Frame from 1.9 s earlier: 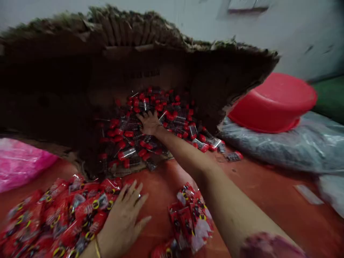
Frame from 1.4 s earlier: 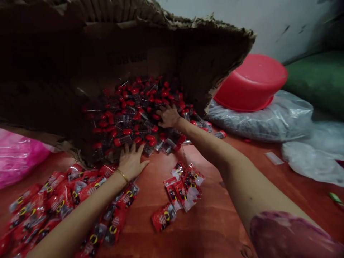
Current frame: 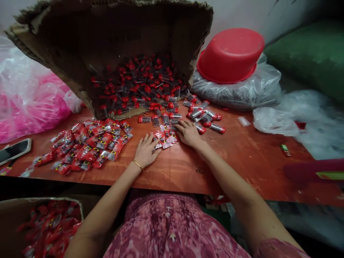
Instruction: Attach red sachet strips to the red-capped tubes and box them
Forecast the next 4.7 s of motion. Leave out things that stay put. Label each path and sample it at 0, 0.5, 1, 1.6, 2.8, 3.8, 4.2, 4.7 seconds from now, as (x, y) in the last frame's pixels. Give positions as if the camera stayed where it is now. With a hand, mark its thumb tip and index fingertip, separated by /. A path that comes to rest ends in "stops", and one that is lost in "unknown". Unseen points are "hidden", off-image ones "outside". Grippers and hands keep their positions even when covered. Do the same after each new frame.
filled red sachet: (148, 151) (148, 152) (129, 149) stops
left hand: (160, 150)/(159, 140) (150, 157)/(148, 146) (160, 142)/(158, 135) (173, 142)/(172, 138) (169, 133)/(172, 130) (169, 133)/(171, 131) (169, 134)/(170, 130) (166, 128)/(166, 136)
right hand: (177, 131)/(174, 125) (172, 147)/(172, 138) (177, 142)/(174, 140) (180, 136)/(180, 130) (173, 133)/(173, 133) (174, 133)/(176, 130) (173, 133)/(171, 133) (169, 131)/(165, 137)

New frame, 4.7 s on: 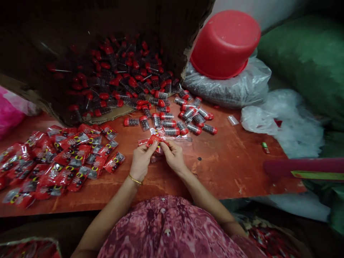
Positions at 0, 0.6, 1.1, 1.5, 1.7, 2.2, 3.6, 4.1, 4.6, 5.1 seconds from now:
red-capped clear tube: (172, 132) (186, 140) (187, 145) (178, 162) (178, 162) (176, 159) (160, 149) hidden hidden hidden
red printed sachet: (157, 142) (159, 141) (160, 146) (160, 148) (159, 149) (161, 148) (152, 142) (101, 148) hidden hidden
left hand: (160, 140)/(159, 148) (161, 141)/(158, 146) (163, 142)/(161, 148) (166, 145)/(164, 150) (166, 146)/(164, 150) (168, 147)/(166, 149) (163, 146)/(164, 153) (110, 141)/(121, 140) (155, 147)/(155, 147) (162, 128)/(158, 129)
right hand: (162, 142)/(158, 148) (187, 150)/(190, 139) (192, 147)/(187, 144) (176, 164)/(174, 163) (175, 162)/(173, 160) (175, 158)/(172, 158) (166, 153)/(163, 150) (165, 140)/(165, 142) (167, 130)/(166, 131) (171, 134)/(170, 134)

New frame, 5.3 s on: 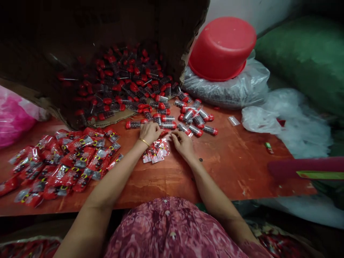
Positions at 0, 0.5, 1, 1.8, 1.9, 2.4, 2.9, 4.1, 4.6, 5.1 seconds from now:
red-capped clear tube: (184, 129) (184, 129) (184, 129) (183, 133) (186, 133) (189, 149) (188, 146) (172, 151) (167, 148) (165, 151)
red printed sachet: (163, 134) (170, 137) (167, 140) (160, 141) (160, 142) (169, 143) (166, 145) (160, 142) (155, 139) (153, 139)
left hand: (164, 130)/(160, 134) (171, 137)/(170, 140) (170, 142)/(165, 148) (161, 140)/(162, 146) (161, 140)/(162, 146) (171, 145)/(168, 154) (166, 138)/(166, 144) (169, 143)/(170, 147) (166, 145)/(168, 149) (167, 144)/(169, 143)
right hand: (172, 134)/(170, 135) (171, 140)/(171, 149) (177, 134)/(176, 142) (183, 133)/(182, 131) (186, 136)/(183, 131) (176, 150)/(179, 148) (190, 147)/(183, 149) (170, 157)/(173, 146) (170, 153)/(170, 146) (164, 156)/(165, 151)

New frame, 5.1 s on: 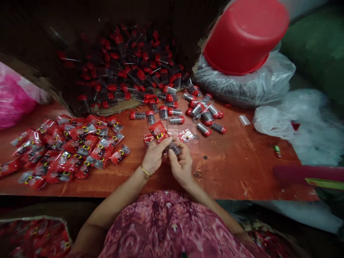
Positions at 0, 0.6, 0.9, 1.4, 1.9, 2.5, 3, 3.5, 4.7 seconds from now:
red-capped clear tube: (171, 145) (172, 144) (168, 144) (188, 145) (197, 155) (196, 155) (196, 153) (193, 148) (191, 156)
red printed sachet: (159, 132) (162, 131) (160, 132) (189, 143) (198, 153) (196, 153) (196, 151) (193, 147) (191, 154)
left hand: (175, 138)/(175, 137) (173, 141)/(175, 143) (171, 138)/(173, 139) (188, 152)/(190, 147) (187, 158)/(191, 152) (184, 158)/(191, 151) (195, 157)/(198, 151) (193, 155)/(192, 152) (187, 157)/(191, 153)
right hand: (169, 151)/(171, 145) (171, 147)/(172, 144) (167, 150)/(166, 146) (188, 154)/(187, 146) (192, 159)/(190, 157) (185, 158)/(189, 157) (194, 159)/(193, 152) (196, 155)/(193, 154) (193, 156)/(193, 161)

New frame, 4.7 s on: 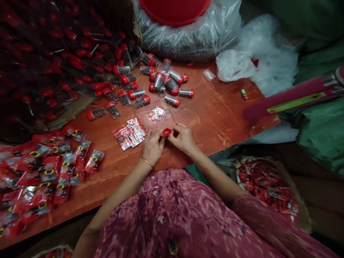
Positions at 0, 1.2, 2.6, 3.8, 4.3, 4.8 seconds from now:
red-capped clear tube: (172, 100) (172, 100) (172, 100) (172, 100) (173, 119) (165, 140)
red printed sachet: (156, 115) (156, 115) (159, 119) (145, 126) (143, 127) (146, 130)
left hand: (164, 136)/(167, 131) (82, 130)/(79, 126) (155, 121)/(157, 125) (142, 119)/(144, 127) (140, 121)/(145, 128) (146, 125)/(148, 129)
right hand: (169, 133)/(171, 138) (172, 112)/(171, 107) (163, 120)/(160, 123) (182, 120)/(178, 113) (172, 123)/(170, 120) (170, 141)/(163, 140)

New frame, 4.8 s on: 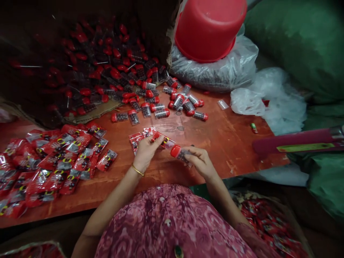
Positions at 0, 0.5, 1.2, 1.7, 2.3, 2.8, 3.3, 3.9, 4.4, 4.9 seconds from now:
red-capped clear tube: (181, 154) (179, 152) (179, 154) (176, 150) (172, 144) (158, 142) (152, 141) (149, 140) (128, 143) hidden
red printed sachet: (163, 140) (162, 143) (163, 145) (161, 139) (165, 134) (152, 134) (150, 133) (150, 134) (139, 136) hidden
left hand: (166, 136)/(165, 140) (164, 136)/(163, 141) (166, 139)/(164, 144) (172, 143)/(166, 141) (171, 142)/(170, 140) (164, 136)/(164, 142) (161, 134)/(162, 137) (158, 137)/(163, 145) (145, 138)/(152, 144) unknown
right hand: (184, 156)/(177, 154) (182, 155)/(175, 152) (180, 155)/(173, 155) (176, 153)/(171, 151) (175, 149)/(171, 146) (162, 146)/(160, 144) (162, 146)/(162, 146) (159, 143)/(157, 143) (147, 144)/(150, 148) (156, 124)/(157, 124)

